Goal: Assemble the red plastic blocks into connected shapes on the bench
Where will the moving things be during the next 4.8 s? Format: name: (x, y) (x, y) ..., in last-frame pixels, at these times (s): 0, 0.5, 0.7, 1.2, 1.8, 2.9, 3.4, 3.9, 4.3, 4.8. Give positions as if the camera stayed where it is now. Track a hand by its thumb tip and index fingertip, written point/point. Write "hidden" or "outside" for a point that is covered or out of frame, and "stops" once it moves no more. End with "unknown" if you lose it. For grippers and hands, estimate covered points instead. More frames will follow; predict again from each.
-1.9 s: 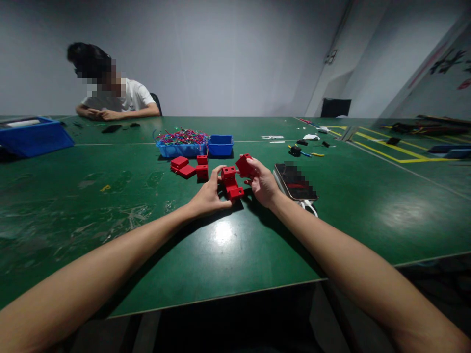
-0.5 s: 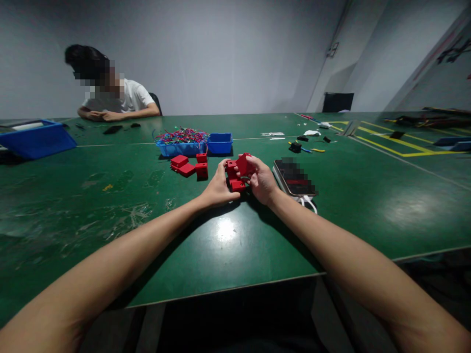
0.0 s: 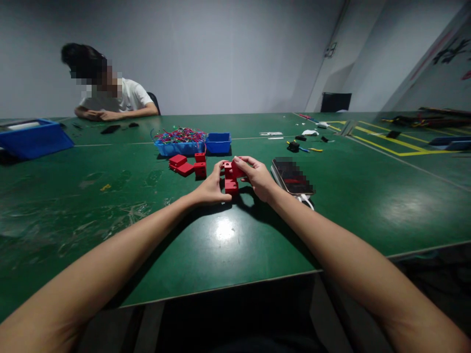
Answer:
red plastic flat hinge block: (177, 161) (177, 161) (177, 161) (177, 161) (177, 161) (178, 160) (180, 161) (172, 156) (168, 144) (215, 166)
left hand: (232, 197)/(231, 162) (233, 195)/(230, 160) (233, 195)/(229, 160) (233, 196)/(231, 160) (232, 195)/(230, 160) (179, 159)/(179, 153) (182, 164)/(181, 159) (177, 158)/(169, 150) (178, 147)/(165, 138) (219, 174)/(217, 159)
right hand: (234, 158)/(234, 161) (230, 161)/(237, 158) (226, 166)/(233, 160) (227, 165)/(232, 161) (228, 164)/(230, 162) (223, 172)/(228, 164) stops

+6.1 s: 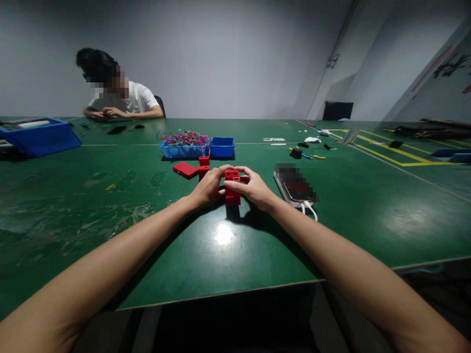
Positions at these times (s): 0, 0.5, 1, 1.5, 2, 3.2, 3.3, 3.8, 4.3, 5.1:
red plastic flat hinge block: (224, 180) (224, 179) hidden hidden hidden (254, 177) (255, 178) (251, 177) (249, 174) (252, 173)
left hand: (228, 190)/(233, 169) (230, 192)/(232, 171) (228, 194)/(235, 168) (235, 203)/(235, 163) (240, 205)/(236, 171) (236, 197)/(230, 168) (237, 198)/(230, 168) (239, 198)/(231, 168) (237, 198)/(230, 167) (235, 197)/(229, 165)
right hand: (224, 185)/(230, 171) (225, 185)/(230, 172) (227, 177)/(232, 173) (233, 171)/(238, 169) (243, 174)/(248, 168) (253, 165)/(255, 170) (253, 168)/(256, 171) (251, 170)/(254, 168) (247, 177)/(247, 167) (246, 177)/(255, 167)

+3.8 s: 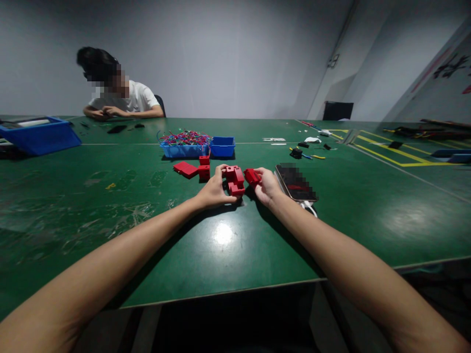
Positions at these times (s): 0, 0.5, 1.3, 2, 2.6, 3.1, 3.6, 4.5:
right hand: (252, 170)/(255, 168) (248, 176)/(248, 167) (247, 176)/(255, 166) (247, 170)/(254, 164) (248, 179)/(247, 170) (252, 179)/(254, 168) (255, 167)/(255, 166) (261, 164)/(251, 167)

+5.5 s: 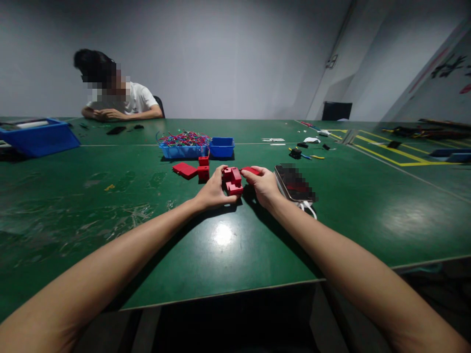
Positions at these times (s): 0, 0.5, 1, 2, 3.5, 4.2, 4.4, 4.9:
red plastic flat hinge block: (251, 173) (250, 173) (250, 174) (250, 161) (233, 173) (232, 177) stops
right hand: (241, 170)/(252, 167) (240, 175)/(250, 165) (246, 179)/(255, 161) (244, 169)/(252, 149) (231, 181)/(227, 161) (229, 187)/(223, 168) (227, 188)/(226, 164) (224, 192)/(229, 169)

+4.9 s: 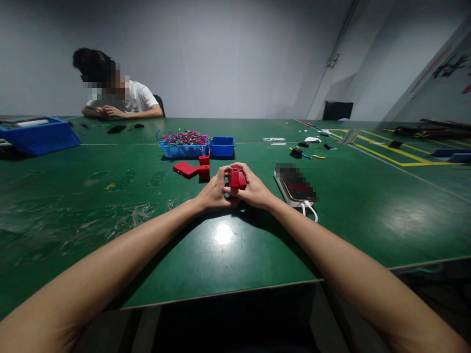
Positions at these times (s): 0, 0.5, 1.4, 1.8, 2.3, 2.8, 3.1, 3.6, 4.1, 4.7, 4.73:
right hand: (225, 191)/(230, 168) (225, 188)/(233, 171) (229, 189)/(232, 170) (232, 186)/(234, 168) (232, 187)/(233, 168) (232, 186)/(233, 168) (231, 186)/(233, 170) (227, 182)/(232, 168) (237, 174)/(233, 167) (235, 168)/(240, 162) (233, 169)/(240, 162)

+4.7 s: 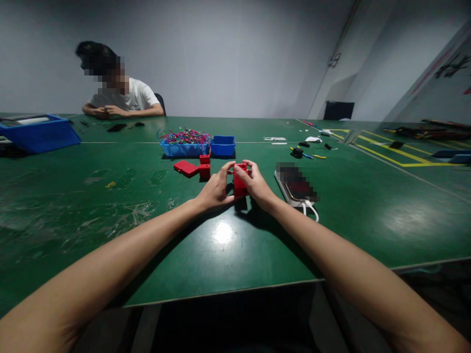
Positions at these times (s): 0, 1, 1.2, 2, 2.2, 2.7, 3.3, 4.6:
left hand: (240, 196)/(237, 163) (240, 188)/(237, 164) (240, 186)/(238, 167) (242, 189)/(234, 167) (242, 189)/(234, 168) (242, 189)/(234, 168) (242, 188)/(235, 167) (241, 179)/(234, 166)
right hand: (235, 168)/(242, 161) (231, 172)/(237, 165) (232, 172)/(238, 165) (231, 172)/(233, 167) (231, 172)/(233, 167) (231, 170)/(233, 168) (233, 170)/(234, 167) (232, 193)/(238, 162)

